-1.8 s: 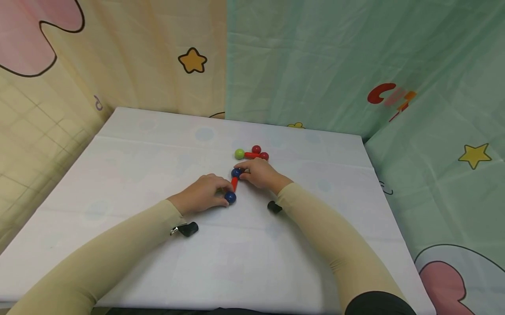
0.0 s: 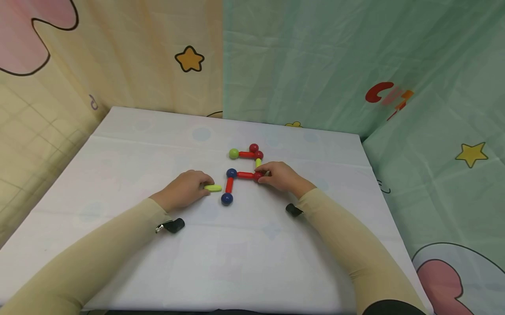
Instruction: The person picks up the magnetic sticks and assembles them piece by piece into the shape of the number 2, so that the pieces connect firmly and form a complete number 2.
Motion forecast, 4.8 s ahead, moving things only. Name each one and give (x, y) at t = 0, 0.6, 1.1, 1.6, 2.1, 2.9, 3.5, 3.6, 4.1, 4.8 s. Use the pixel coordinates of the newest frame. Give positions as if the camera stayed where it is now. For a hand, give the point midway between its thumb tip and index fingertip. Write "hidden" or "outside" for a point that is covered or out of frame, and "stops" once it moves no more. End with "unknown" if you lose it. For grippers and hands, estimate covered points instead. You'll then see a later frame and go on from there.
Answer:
magnetic stick-and-ball assembly: (245, 175) (241, 174) (237, 174) (234, 171) (234, 169) (233, 166) stops
yellow-green magnetic stick: (213, 188) (220, 183) (228, 190) stops
left hand: (209, 190) (216, 186) (225, 193) (226, 194) stops
right hand: (254, 177) (251, 177) (247, 176) (244, 173) (243, 171) (242, 169) (242, 169) (242, 168) (252, 153) (256, 153)

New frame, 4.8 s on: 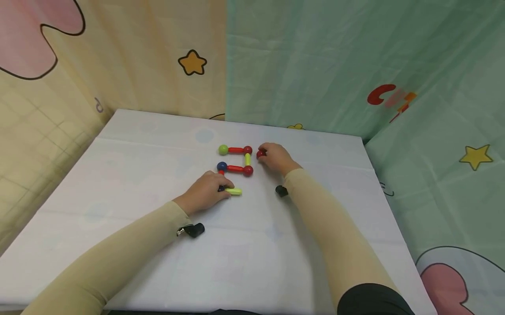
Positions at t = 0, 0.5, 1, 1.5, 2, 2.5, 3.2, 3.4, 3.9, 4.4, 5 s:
red magnetic ball: (260, 155) (266, 161) (265, 172) (260, 179) (255, 184) (250, 185) stops
right hand: (257, 155) (263, 162) (262, 172) (257, 181) (252, 185) (247, 187) stops

